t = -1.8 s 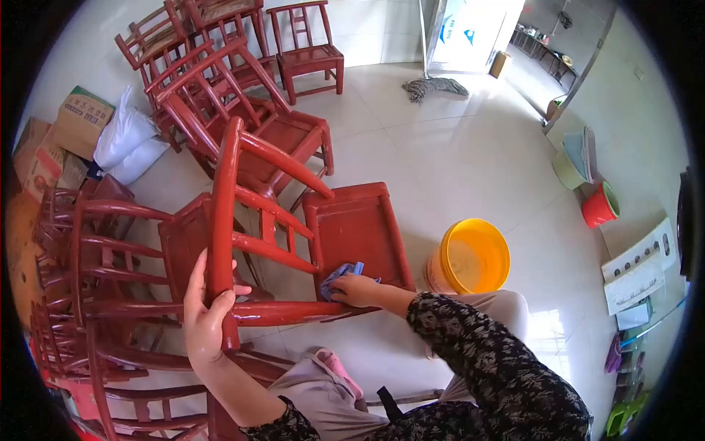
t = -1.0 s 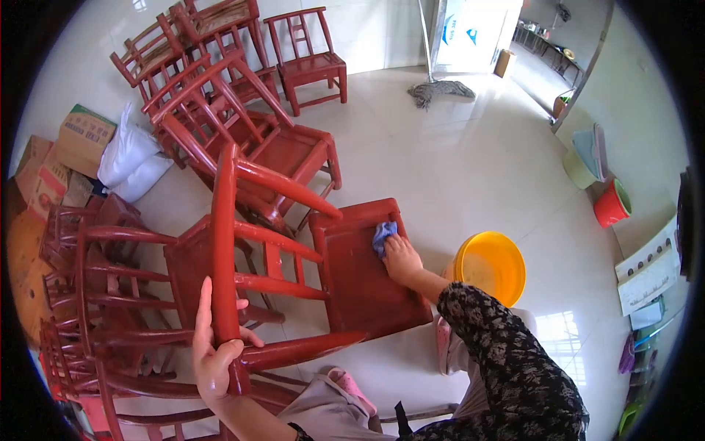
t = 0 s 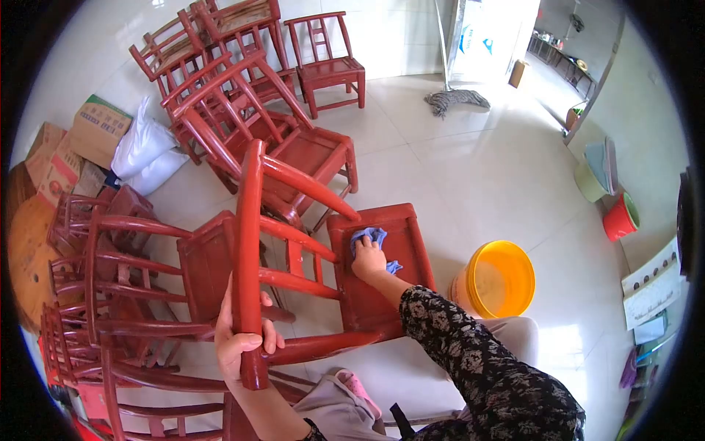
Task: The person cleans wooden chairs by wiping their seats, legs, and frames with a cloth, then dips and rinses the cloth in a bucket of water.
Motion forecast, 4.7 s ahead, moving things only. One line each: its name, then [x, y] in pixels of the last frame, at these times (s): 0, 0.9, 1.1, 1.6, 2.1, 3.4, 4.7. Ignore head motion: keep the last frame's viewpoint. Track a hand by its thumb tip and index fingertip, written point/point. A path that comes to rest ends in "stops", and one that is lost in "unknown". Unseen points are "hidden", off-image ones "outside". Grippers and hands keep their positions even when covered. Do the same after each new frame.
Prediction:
red wooden chair: [329, 271] [331, 268] [333, 265] [334, 267] [332, 266] [360, 260] [361, 274]
blue cleaning cloth: [371, 243] [402, 225] [357, 234] [404, 225] [354, 236] [413, 234] [428, 285]
left hand: [257, 341]/[240, 271] [248, 299]/[258, 286] [263, 293]/[260, 284] [272, 285]/[268, 265] [272, 281]/[271, 259] [319, 267]/[316, 243] [312, 257]/[299, 237]
right hand: [359, 259]/[357, 246] [387, 239]/[396, 229] [343, 254]/[345, 241] [393, 246]/[401, 235] [349, 257]/[348, 243] [411, 245]/[410, 231] [435, 322]/[427, 306]

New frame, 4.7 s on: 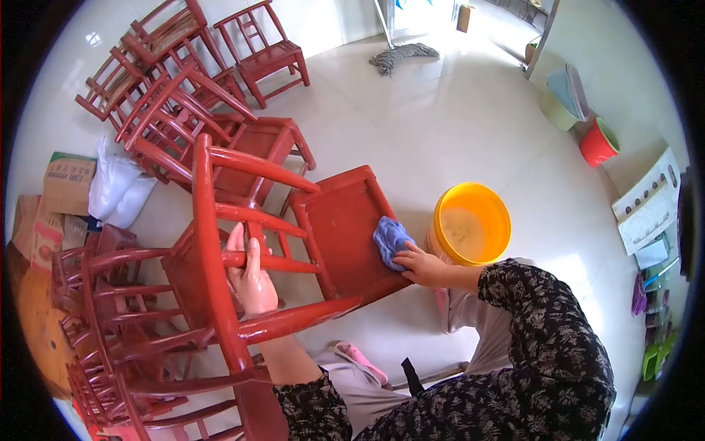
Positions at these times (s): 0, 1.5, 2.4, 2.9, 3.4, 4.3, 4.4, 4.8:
red wooden chair: [302, 245] [302, 270] [282, 304] [391, 283] [421, 264] [412, 184] [410, 188] [400, 225]
blue cleaning cloth: [391, 241] [346, 302] [289, 351] [348, 335] [432, 147] [400, 34] [399, 39] [392, 81]
left hand: [251, 240]/[240, 225] [257, 309]/[261, 300] [251, 359]/[250, 327] [306, 349]/[320, 302] [457, 147]/[411, 116] [412, 40]/[403, 39] [418, 38]/[410, 37] [417, 122]/[409, 101]
right hand: [407, 277]/[395, 262] [331, 326]/[325, 301] [203, 306]/[214, 299] [432, 198]/[393, 228] [487, 214]/[447, 209] [507, 228]/[463, 202] [504, 229]/[461, 206] [502, 223]/[453, 203]

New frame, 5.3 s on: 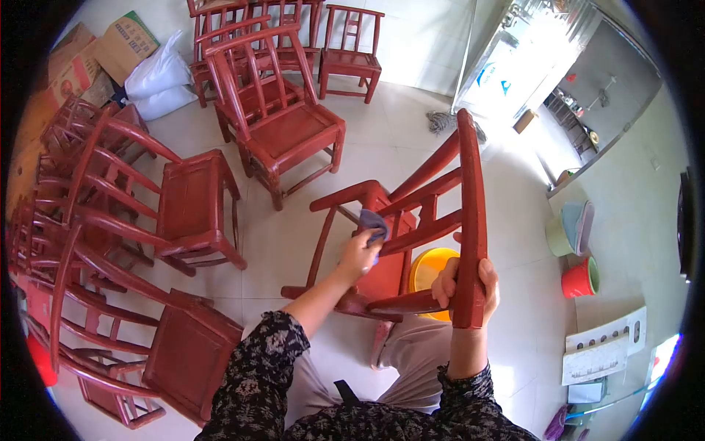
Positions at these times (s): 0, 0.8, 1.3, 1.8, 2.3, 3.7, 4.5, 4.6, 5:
red wooden chair: [399, 229] [388, 230] [398, 220] [410, 218] [409, 213] [396, 232] [408, 223] stops
blue cleaning cloth: [372, 227] [360, 232] [361, 220] [360, 216] [357, 209] [353, 257] [402, 200] [402, 201] [396, 214]
left hand: [384, 239]/[381, 232] [360, 259]/[357, 251] [357, 222]/[355, 219] [353, 235]/[368, 220] [343, 199]/[341, 194] [355, 268]/[357, 261] [394, 225]/[408, 209] [390, 224]/[406, 212] [388, 237]/[397, 228]
right hand: [491, 261]/[458, 234] [493, 260]/[460, 232] [490, 263]/[458, 236] [492, 263]/[459, 236] [474, 254]/[440, 220] [484, 253]/[444, 220] stops

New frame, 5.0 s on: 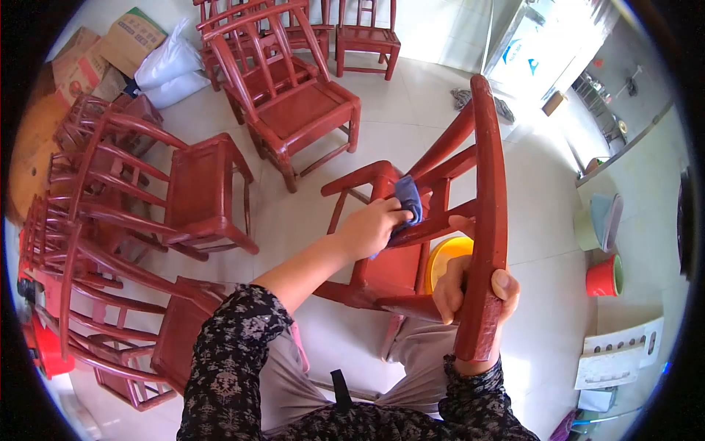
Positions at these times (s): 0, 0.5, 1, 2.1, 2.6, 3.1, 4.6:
red wooden chair: [412, 220] [405, 229] [412, 239] [469, 251] [470, 261] [481, 270] [480, 274]
blue cleaning cloth: [407, 202] [406, 201] [367, 257] [380, 267] [366, 273] [343, 294] [357, 276]
left hand: [396, 229]/[407, 218] [392, 223]/[408, 208] [363, 282]/[371, 270] [387, 292]/[395, 286] [360, 294]/[368, 282] [370, 313]/[380, 305] [354, 301]/[361, 289]
right hand: [500, 271]/[455, 219] [501, 268]/[455, 217] [504, 266]/[456, 218] [494, 273]/[463, 235] [493, 268]/[462, 245] [495, 270]/[466, 245] [501, 278]/[475, 261]

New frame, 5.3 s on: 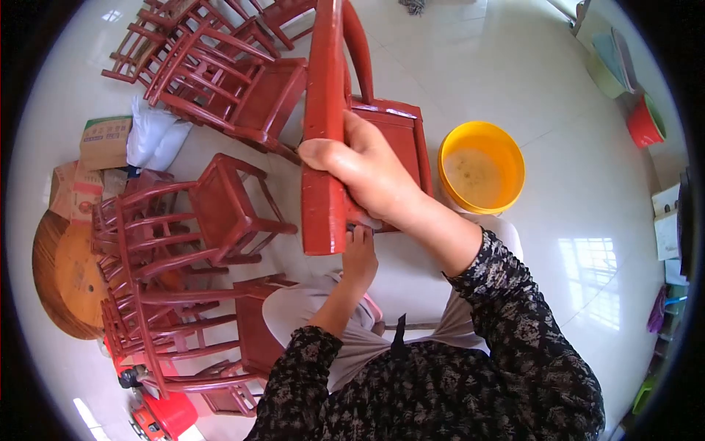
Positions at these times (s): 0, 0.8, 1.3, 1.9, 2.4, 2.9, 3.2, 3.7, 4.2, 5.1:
red wooden chair: [355, 143] [354, 148] [340, 154] [317, 166] [320, 164] [322, 160] [321, 165] [331, 166] [331, 167] [320, 144]
blue cleaning cloth: [352, 228] [378, 241] [335, 240] [362, 235] [337, 236] [327, 229] [342, 217] [302, 233] [302, 237] [342, 200]
left hand: [368, 244]/[370, 228] [407, 236]/[410, 219] [331, 245]/[330, 230] [353, 221]/[351, 209] [324, 220]/[324, 214] [318, 220]/[318, 223] [347, 223]/[340, 212] [292, 210]/[302, 214] [282, 222]/[287, 219] [346, 212]/[324, 209]
right hand: [310, 146]/[303, 136] [310, 135]/[308, 121] [417, 100]/[378, 95] [424, 131]/[382, 114] [435, 137]/[389, 110] [438, 139]/[387, 106] [430, 129]/[380, 110] [435, 129]/[387, 115] [430, 128]/[386, 120] [432, 139]/[395, 113]

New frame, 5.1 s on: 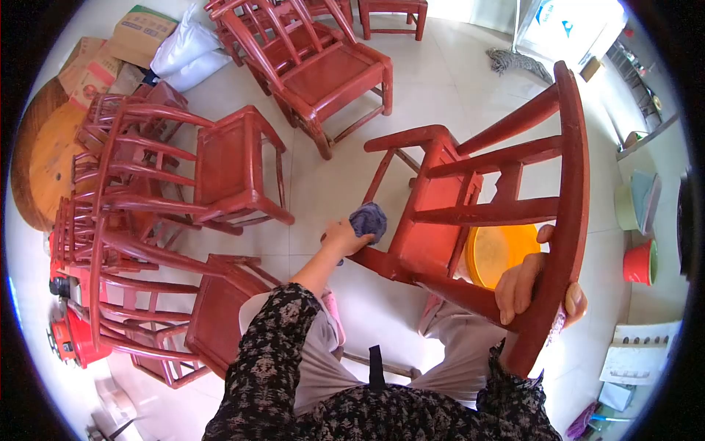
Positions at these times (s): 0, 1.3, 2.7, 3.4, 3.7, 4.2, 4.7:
red wooden chair: [456, 203] [478, 179] [463, 197] [471, 183] [479, 170] [467, 160] [457, 168]
blue cleaning cloth: [367, 223] [376, 204] [354, 233] [395, 165] [451, 119] [393, 150] [438, 116]
left hand: [367, 237]/[343, 222] [374, 197]/[371, 194] [340, 245]/[339, 238] [393, 161]/[391, 160] [451, 128]/[446, 123] [383, 131]/[381, 134] [443, 128]/[437, 119]
right hand: [582, 289]/[545, 226] [585, 294]/[543, 246] [584, 293]/[544, 228] [585, 288]/[540, 233] [589, 287]/[550, 230] [589, 296]/[545, 222] [587, 298]/[547, 232]

